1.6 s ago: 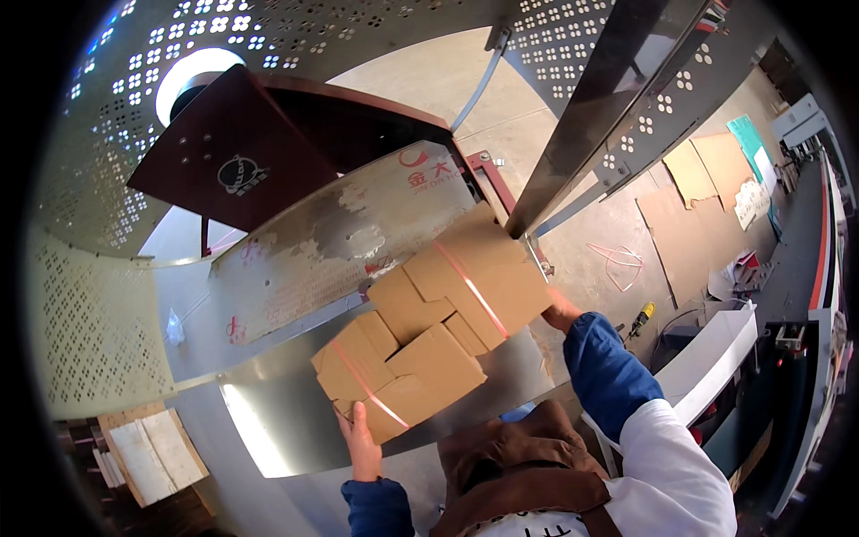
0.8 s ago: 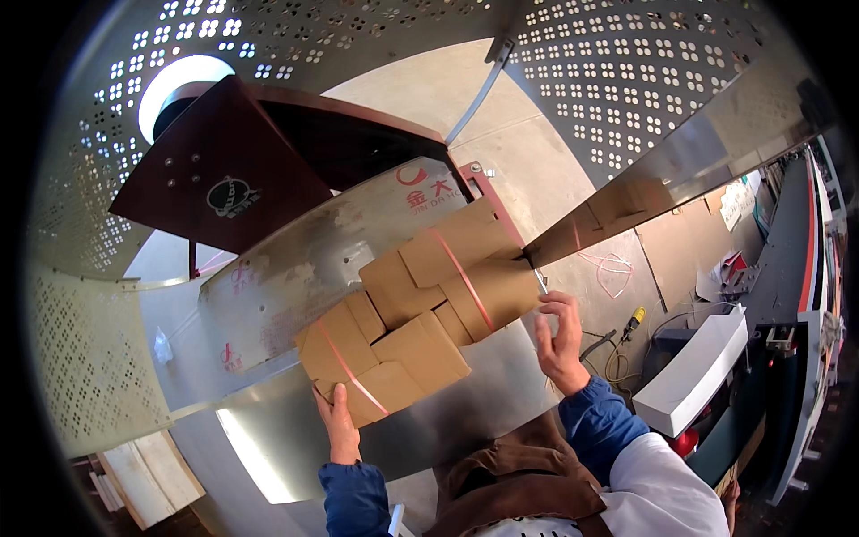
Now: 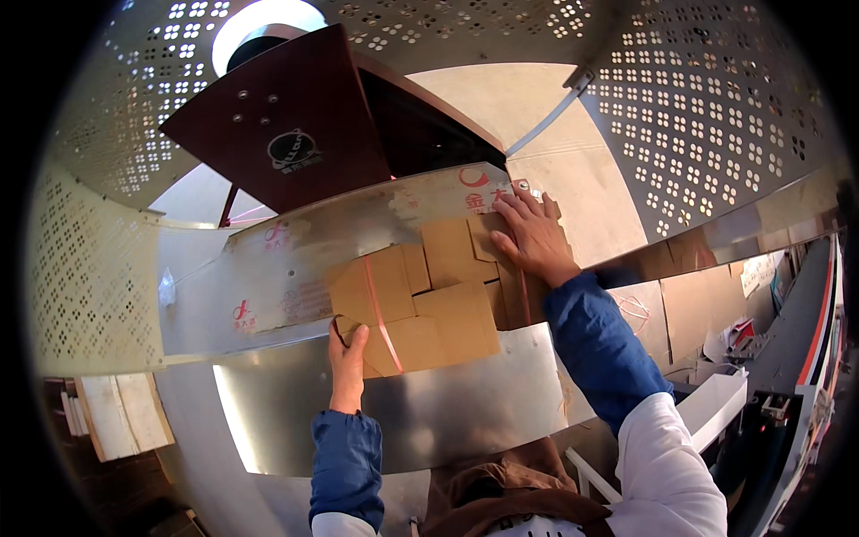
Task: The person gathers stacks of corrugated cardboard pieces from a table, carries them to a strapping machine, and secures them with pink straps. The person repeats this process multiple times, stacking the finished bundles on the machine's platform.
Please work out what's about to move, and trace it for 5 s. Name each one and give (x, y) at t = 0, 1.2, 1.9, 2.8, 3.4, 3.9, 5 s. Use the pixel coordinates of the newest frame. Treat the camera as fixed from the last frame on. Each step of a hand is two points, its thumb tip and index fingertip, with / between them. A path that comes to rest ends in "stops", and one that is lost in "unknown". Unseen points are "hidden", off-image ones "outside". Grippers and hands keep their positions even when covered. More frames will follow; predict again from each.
cross-strapped cardboard bundle: (429, 295) (456, 288) (455, 278) (454, 279) (451, 281) (455, 325) (477, 400)
left hand: (363, 326)/(347, 310) (355, 316)/(362, 314) (358, 308)/(367, 312) (356, 305)/(364, 313) (352, 304)/(359, 312) (367, 380)/(363, 369) (396, 467)/(414, 451)
right hand: (495, 240)/(502, 211) (491, 328)/(479, 299) (490, 320)/(477, 292) (487, 318)/(473, 291) (499, 248)/(497, 227) (514, 299)/(529, 266) (537, 313)/(534, 294)

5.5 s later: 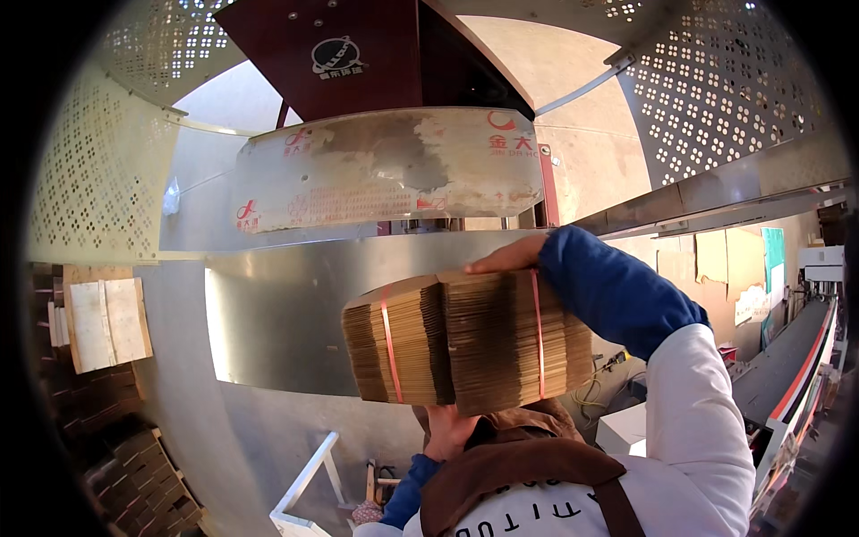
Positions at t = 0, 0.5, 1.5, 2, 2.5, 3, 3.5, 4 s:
cross-strapped cardboard bundle: (463, 338) (427, 330) (428, 344) (414, 334) (251, 323) (266, 314) hidden hidden
left hand: (427, 384)/(457, 366) (451, 390)/(439, 373) (412, 338)/(415, 296) (324, 372)/(304, 343) (196, 372)/(197, 361) (280, 344)/(260, 315) (516, 480)/(533, 469) outside
right hand: (471, 269)/(479, 266) (457, 382)/(445, 324) (433, 344)/(453, 304) (523, 320)/(529, 308) (292, 303)/(320, 288) (408, 379)/(411, 357) (488, 531)/(492, 527) outside

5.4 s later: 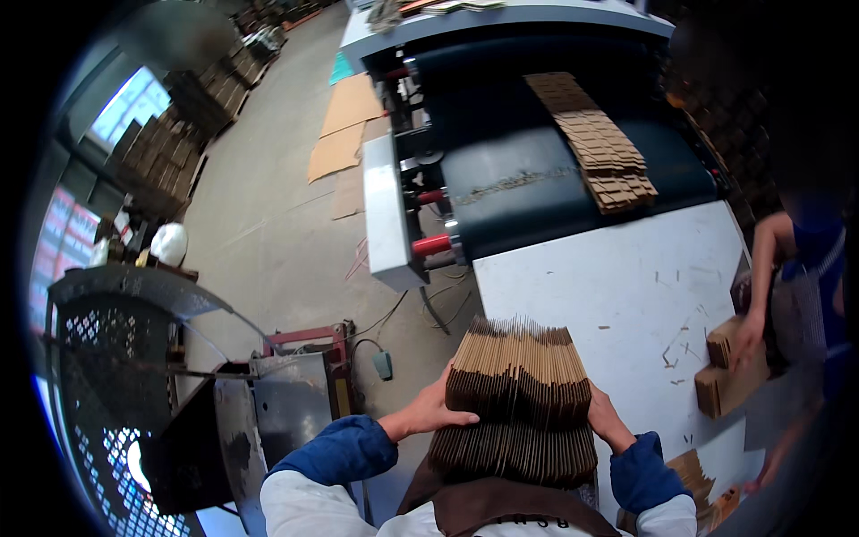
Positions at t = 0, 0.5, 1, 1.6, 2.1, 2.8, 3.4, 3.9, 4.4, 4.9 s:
stack of corrugated cardboard pieces: (521, 403) (294, 415) (303, 433) (253, 398) (243, 405) (242, 404) (264, 393) (252, 414) (249, 417) (242, 417)
left hand: (475, 422)/(468, 358) (287, 439)/(298, 431) (272, 446)/(287, 446) (262, 421)/(275, 417) (261, 414)/(276, 413) (262, 419)/(278, 417) (268, 423)/(282, 421) (279, 434)/(260, 446) stops
right hand: (581, 387)/(572, 372) (310, 359)/(322, 362) (324, 385)/(337, 380) (243, 352)/(252, 353) (256, 419)/(253, 435) (249, 394)/(244, 379) (265, 359)/(275, 355) (265, 374)/(267, 373) (253, 376)/(257, 377) (203, 397)/(208, 393)

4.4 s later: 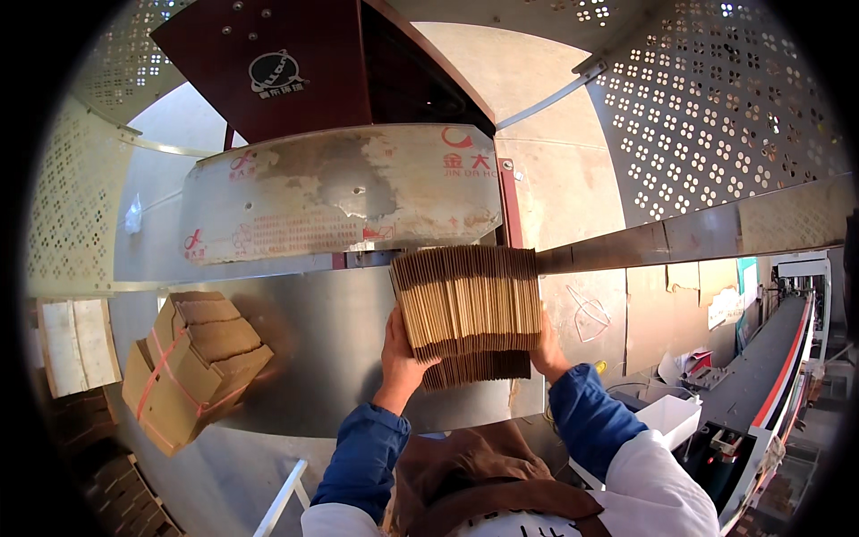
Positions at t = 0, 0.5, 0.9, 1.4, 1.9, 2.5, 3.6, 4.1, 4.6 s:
stack of corrugated cardboard pieces: (467, 313) (467, 297) (466, 296) (464, 293) (465, 261) (468, 248) (475, 237) stops
left hand: (442, 355)/(400, 303) (433, 339)/(397, 284) (431, 338)/(395, 283) (427, 337)/(399, 298) (417, 298)/(394, 254) (424, 288)/(395, 250) (428, 287)/(405, 248) stops
right hand: (533, 314)/(523, 299) (560, 329)/(547, 293) (461, 313)/(468, 265) (510, 348)/(524, 331) (509, 317)/(521, 296) (512, 306)/(523, 285) stops

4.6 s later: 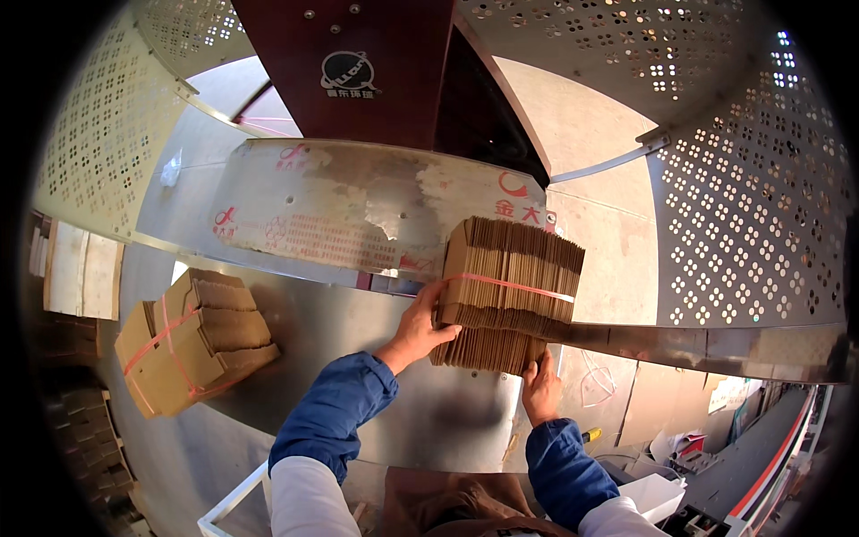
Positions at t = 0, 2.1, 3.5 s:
stack of corrugated cardboard pieces: (507, 291) (477, 420) hidden
left hand: (457, 328)/(444, 281) (445, 390)/(394, 353) (402, 470)/(425, 455)
right hand: (533, 364)/(545, 346) (510, 398)/(544, 358) (433, 520)/(450, 508)

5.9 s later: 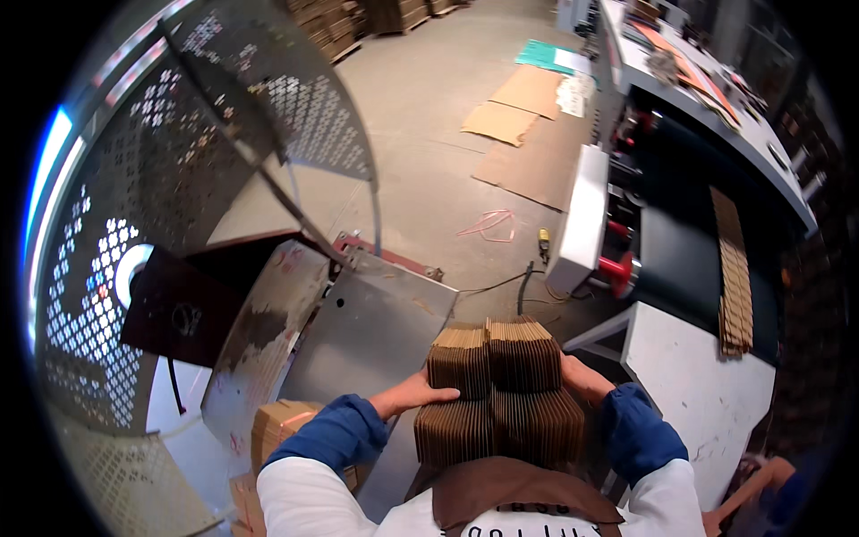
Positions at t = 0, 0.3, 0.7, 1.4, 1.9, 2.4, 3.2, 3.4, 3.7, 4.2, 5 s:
stack of corrugated cardboard pieces: (497, 393) (354, 347) (328, 320) (303, 289) (275, 291) (310, 293) (283, 281) stops
left hand: (457, 399)/(459, 374) (353, 366)/(365, 368) (336, 349)/(354, 364) (368, 337)/(323, 331) (366, 336)/(317, 335) (361, 340)/(328, 342) (325, 323)/(298, 326) (325, 320)/(301, 325) (328, 321)/(304, 325) (328, 319)/(303, 323) (326, 314)/(299, 317)
right hand: (552, 352)/(539, 375) (412, 290)/(422, 307) (361, 298)/(380, 310) (363, 249)/(371, 256) (308, 311)/(289, 299) (392, 293)/(402, 287) (359, 280)/(361, 273) stops

